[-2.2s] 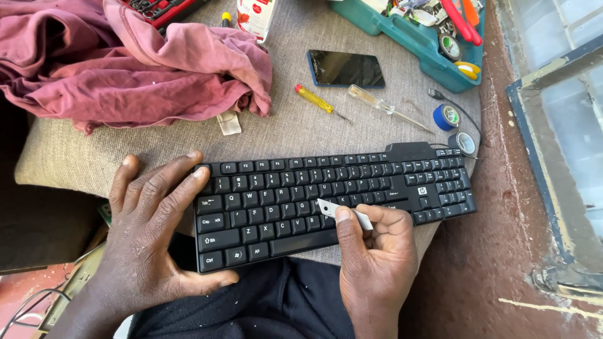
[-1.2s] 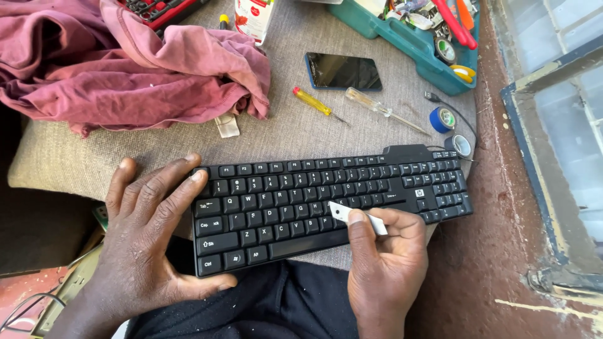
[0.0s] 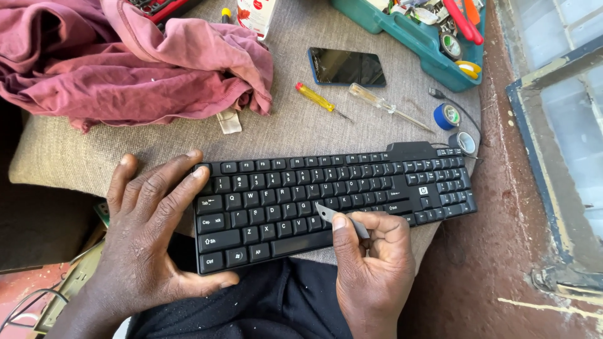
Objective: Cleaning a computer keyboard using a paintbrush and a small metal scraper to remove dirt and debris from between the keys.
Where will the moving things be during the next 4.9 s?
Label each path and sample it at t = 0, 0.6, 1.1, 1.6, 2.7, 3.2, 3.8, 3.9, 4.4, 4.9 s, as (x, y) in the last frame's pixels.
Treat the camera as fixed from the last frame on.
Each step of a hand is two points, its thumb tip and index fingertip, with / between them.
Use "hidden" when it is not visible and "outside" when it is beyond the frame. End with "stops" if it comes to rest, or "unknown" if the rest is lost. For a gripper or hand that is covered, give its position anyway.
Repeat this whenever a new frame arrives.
small metal scraper blade: (341, 220) (356, 209) (353, 198) (338, 193) stops
right hand: (339, 219)/(354, 220) (355, 214)/(370, 204) (357, 201)/(361, 167) (343, 189)/(342, 170) (343, 187)/(342, 169) (342, 189)/(342, 172) (342, 190)/(342, 173) (345, 189)/(344, 172) (348, 190)/(348, 173) (344, 190)/(357, 186)

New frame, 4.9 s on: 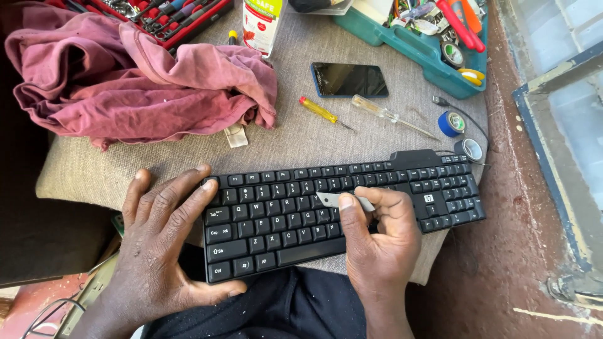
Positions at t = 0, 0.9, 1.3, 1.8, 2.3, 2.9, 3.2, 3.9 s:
small metal scraper blade: (344, 202) (342, 199) (351, 203) (363, 206) (354, 207) (367, 198) (359, 201) (361, 172)
right hand: (347, 197)/(359, 193) (342, 195)/(354, 194) (349, 201)/(365, 203) (362, 206)/(370, 193) (353, 202)/(351, 191) (372, 206)/(361, 197) (355, 202)/(348, 190) (365, 193)/(359, 167)

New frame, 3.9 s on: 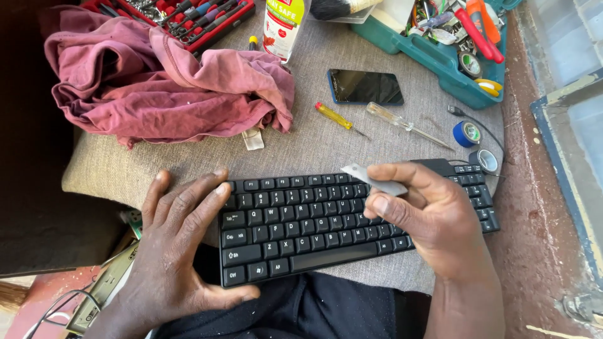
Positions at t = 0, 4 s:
black computer keyboard: (358, 218) (377, 279)
small metal scraper blade: (374, 180) (389, 319)
left hand: (260, 300)/(228, 193) (123, 102)/(171, 106)
right hand: (377, 201)/(372, 175) (383, 316)/(384, 310)

